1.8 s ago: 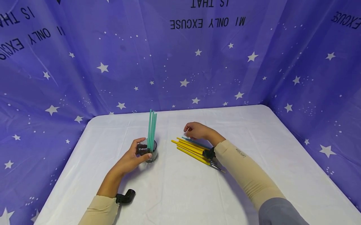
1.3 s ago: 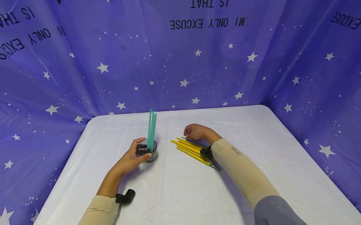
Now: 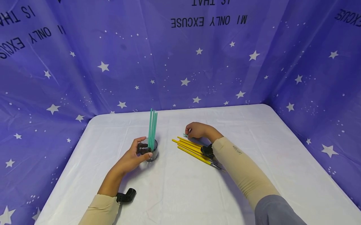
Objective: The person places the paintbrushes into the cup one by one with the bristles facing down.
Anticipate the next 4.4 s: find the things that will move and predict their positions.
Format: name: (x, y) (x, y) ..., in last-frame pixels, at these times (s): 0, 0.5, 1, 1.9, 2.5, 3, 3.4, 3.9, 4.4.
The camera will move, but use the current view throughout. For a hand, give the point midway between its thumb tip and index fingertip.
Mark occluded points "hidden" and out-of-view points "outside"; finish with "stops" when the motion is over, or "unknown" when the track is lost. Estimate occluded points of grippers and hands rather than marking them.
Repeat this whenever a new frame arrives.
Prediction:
teal paintbrush: (199, 142) (200, 138) (199, 137) (183, 134) (171, 121) (162, 123) (157, 132) stops
right hand: (188, 138) (188, 130) (186, 125) (177, 113) (175, 102) (167, 104) (159, 113) (156, 120) (159, 126)

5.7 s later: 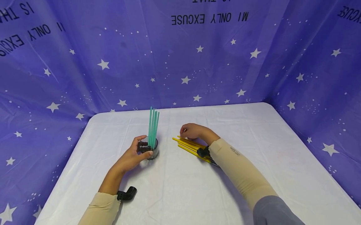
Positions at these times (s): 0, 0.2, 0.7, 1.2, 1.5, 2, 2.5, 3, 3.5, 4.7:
thin yellow paintbrush: (195, 144) (195, 144) (195, 144) (196, 144) (197, 144) (197, 143) (197, 139) (195, 138) (191, 139) (169, 122)
right hand: (181, 137) (181, 138) (183, 138) (182, 138) (183, 138) (183, 136) (183, 131) (180, 128) (178, 125) (172, 102)

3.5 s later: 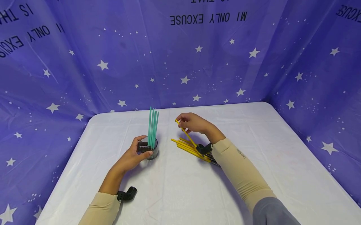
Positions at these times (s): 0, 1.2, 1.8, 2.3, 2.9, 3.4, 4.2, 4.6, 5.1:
thin yellow paintbrush: (190, 139) (168, 122) (160, 124) (157, 133) stops
right hand: (177, 124) (172, 102) (164, 106) (158, 117) (163, 130) (177, 132) (183, 140) stops

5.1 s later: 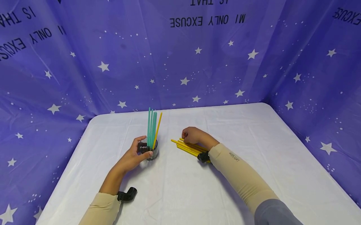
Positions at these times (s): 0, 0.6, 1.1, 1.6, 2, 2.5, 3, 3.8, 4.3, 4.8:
thick yellow paintbrush: (197, 148) (197, 145) (198, 142) (199, 141) (198, 138) (193, 136) (185, 134) (171, 120) (163, 122) (157, 132)
right hand: (184, 141) (184, 139) (185, 135) (185, 131) (184, 127) (181, 120) (177, 114) (175, 100) (169, 103) (160, 115)

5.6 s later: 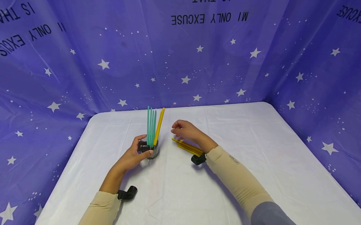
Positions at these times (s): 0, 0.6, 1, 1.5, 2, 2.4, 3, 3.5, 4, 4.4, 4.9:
medium yellow paintbrush: (196, 148) (196, 148) (196, 148) (196, 148) (198, 149) (198, 149) (197, 143) (194, 141) (187, 140) (178, 133) (169, 122)
right hand: (171, 131) (181, 138) (183, 141) (183, 142) (183, 143) (184, 142) (183, 135) (181, 130) (179, 121) (178, 114) (176, 106)

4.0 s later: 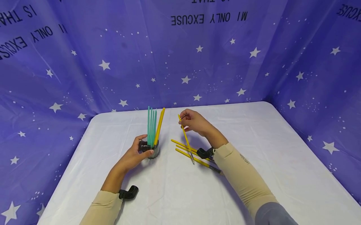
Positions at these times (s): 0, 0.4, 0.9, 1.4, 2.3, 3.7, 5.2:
medium yellow paintbrush: (187, 139) (177, 132) (169, 121) (163, 126) (160, 131) stops
right hand: (180, 121) (178, 114) (176, 106) (169, 112) (162, 131) (174, 143) (176, 141)

